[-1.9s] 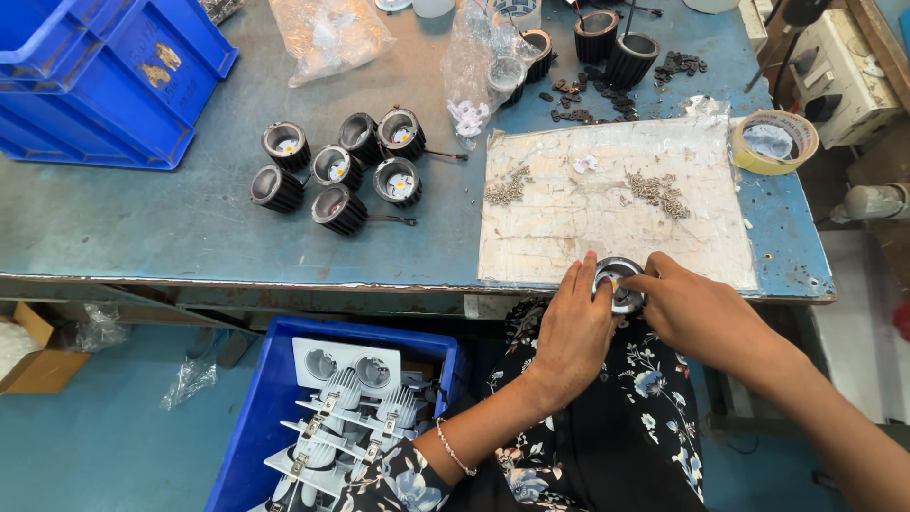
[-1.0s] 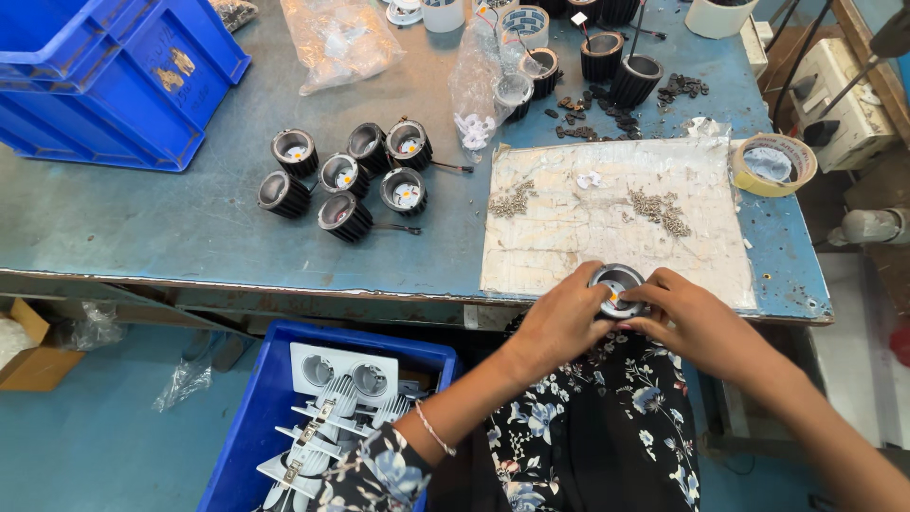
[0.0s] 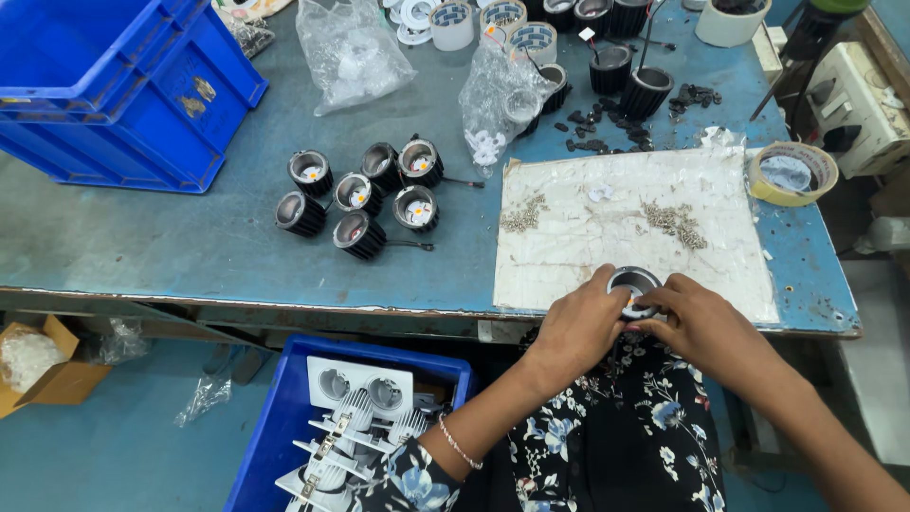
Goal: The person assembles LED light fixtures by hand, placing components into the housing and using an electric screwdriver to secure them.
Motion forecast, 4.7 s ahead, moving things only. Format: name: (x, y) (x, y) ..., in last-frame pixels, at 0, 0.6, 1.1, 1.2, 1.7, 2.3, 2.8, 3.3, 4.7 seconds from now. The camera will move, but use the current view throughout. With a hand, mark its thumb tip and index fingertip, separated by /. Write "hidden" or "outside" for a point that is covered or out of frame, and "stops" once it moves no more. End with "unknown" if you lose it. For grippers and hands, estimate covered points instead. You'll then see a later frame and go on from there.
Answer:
left hand: (621, 323)/(621, 300) (621, 322)/(619, 304) (622, 330)/(621, 301) (620, 334)/(626, 294) (534, 302)/(559, 286) (529, 289)/(521, 264) (523, 315)/(521, 291) (526, 343)/(549, 337) (637, 345)/(620, 310)

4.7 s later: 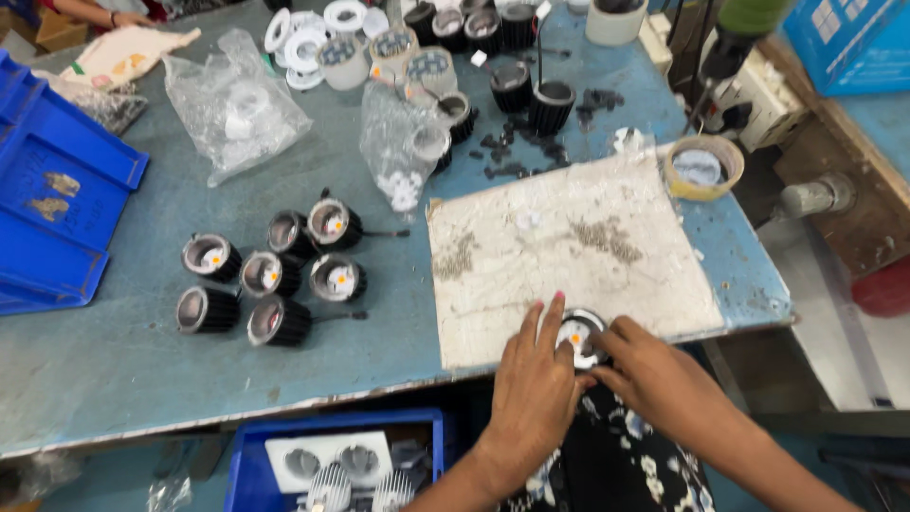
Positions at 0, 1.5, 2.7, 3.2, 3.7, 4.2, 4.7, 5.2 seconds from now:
black finned LED housing with silver rim: (582, 338) (568, 344) (560, 343) (561, 344) (564, 341) (569, 342) (574, 344) (576, 341)
small white plastic LED holder: (529, 219) (529, 219) (567, 342) (564, 344) (565, 341) (567, 342) (571, 345) (575, 344)
left hand: (587, 386)/(564, 352) (583, 384)/(554, 319) (577, 377)/(553, 312) (580, 377)/(552, 314) (577, 379)/(554, 311) (566, 378)/(566, 343) (566, 378)/(570, 345) (561, 374)/(572, 338)
right hand: (593, 376)/(589, 335) (560, 250)/(565, 233) (571, 365)/(565, 330) (576, 357)/(567, 340) (585, 350)/(566, 324) (611, 376)/(582, 346) (617, 367)/(587, 346) (630, 285)/(611, 274)

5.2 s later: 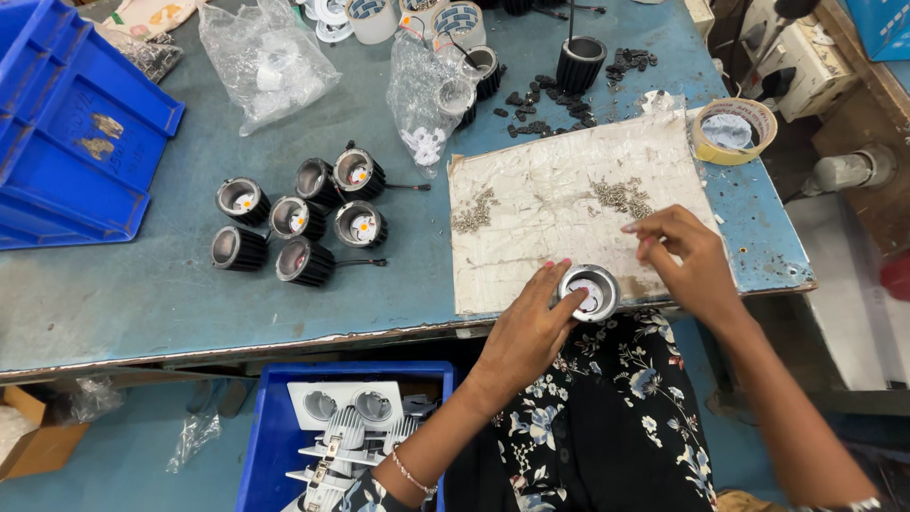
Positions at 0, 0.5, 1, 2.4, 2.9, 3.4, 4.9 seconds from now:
left hand: (570, 324)/(583, 290) (575, 332)/(587, 293) (574, 331)/(582, 287) (583, 331)/(588, 289) (574, 320)/(583, 287) (557, 319)/(584, 293) (550, 326)/(572, 298)
right hand: (646, 242)/(628, 230) (643, 235)/(630, 226) (647, 234)/(633, 226) (646, 234)/(633, 226) (648, 234)/(635, 226) (649, 234)/(635, 226) (656, 125)/(655, 121)

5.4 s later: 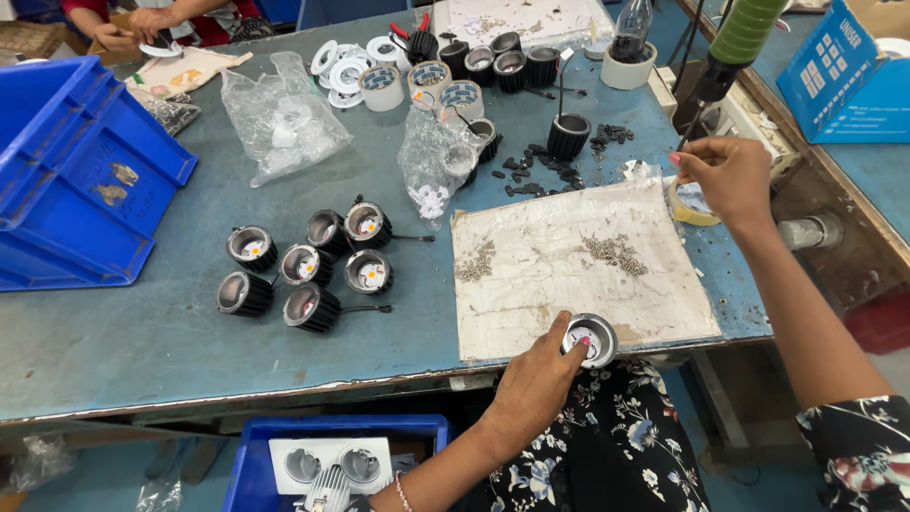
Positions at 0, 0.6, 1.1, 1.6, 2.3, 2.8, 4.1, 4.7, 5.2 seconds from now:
green electric screwdriver: (748, 31) (757, 25) (778, 39) (755, 76) (733, 87) (726, 65) (650, 239) (595, 222) (575, 238)
tiny metal screw: (674, 155) (681, 148) (700, 169) (697, 185) (697, 187) hidden hidden hidden hidden
left hand: (560, 367)/(578, 342) (560, 368)/(581, 339) (561, 365)/(580, 336) (558, 367)/(582, 337) (565, 363)/(580, 341) (578, 372)/(582, 340) (578, 361)/(577, 338) (577, 361)/(578, 342) (583, 366)/(585, 335)
right hand: (675, 156)/(679, 153) (684, 152)/(695, 157) (702, 173)/(726, 169) (700, 190)/(711, 177) (699, 190)/(701, 180) (797, 72)/(773, 81) (781, 255)/(702, 225) (712, 244)/(671, 213) (693, 237)/(654, 203)

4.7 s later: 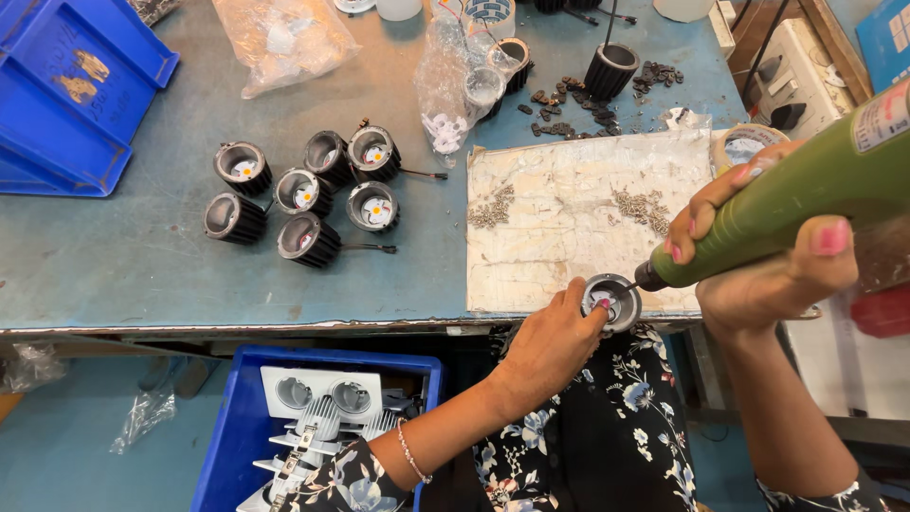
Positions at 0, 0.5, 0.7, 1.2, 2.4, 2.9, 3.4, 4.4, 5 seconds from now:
black finned LED housing with silver rim: (610, 303) (612, 300) (613, 300) (604, 267) (589, 254) stops
small white plastic LED holder: (604, 304) (606, 302) (607, 304) (600, 270) (590, 252) stops
green electric screwdriver: (796, 196) (801, 180) (835, 183) outside outside (869, 291) (899, 292) outside outside
tiny metal screw: hidden hidden hidden hidden hidden hidden (544, 238) (639, 336) (650, 336)
left hand: (593, 333)/(597, 312) (599, 339)/(606, 306) (598, 339)/(607, 306) (601, 308)/(594, 287) (487, 200)/(485, 203) (498, 191)/(488, 189) (546, 243)/(542, 230) (631, 346)/(614, 310) (643, 345)/(625, 307)
right hand: (828, 230)/(757, 182) (804, 217)/(739, 167) (894, 218)/(786, 165) outside outside outside/(877, 262) outside/(896, 261) outside/(887, 233) outside/(885, 238)

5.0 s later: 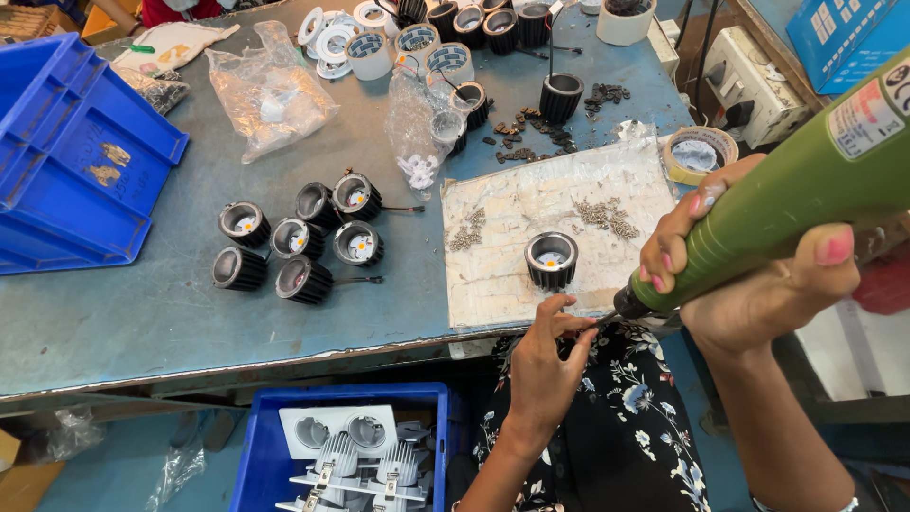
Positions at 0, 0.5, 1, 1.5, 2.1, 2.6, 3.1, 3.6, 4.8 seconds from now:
black finned LED housing with silver rim: (550, 260) (550, 260) (548, 264) (540, 302) (543, 293) stops
small white plastic LED holder: (550, 259) (550, 259) (546, 266) (537, 302) (539, 295) stops
green electric screwdriver: (789, 188) (810, 188) (822, 210) (788, 235) (668, 191) (624, 191) (631, 193) (642, 192) (613, 198)
tiny metal screw: (596, 323) (607, 324) (620, 318) (630, 314) (532, 294) (515, 289) hidden hidden hidden
left hand: (593, 332)/(569, 299) (536, 296)/(525, 233) (545, 292)/(541, 235) (575, 320)/(522, 277) (550, 327)/(541, 291) (547, 324)/(538, 298) (532, 317)/(529, 297) stops
right hand: (860, 249)/(710, 204) outside/(762, 186) outside/(794, 211) (878, 195)/(792, 207) (735, 208)/(645, 187) (657, 218)/(613, 178) (677, 215)/(617, 195) (707, 199)/(635, 192) (651, 220)/(601, 195)

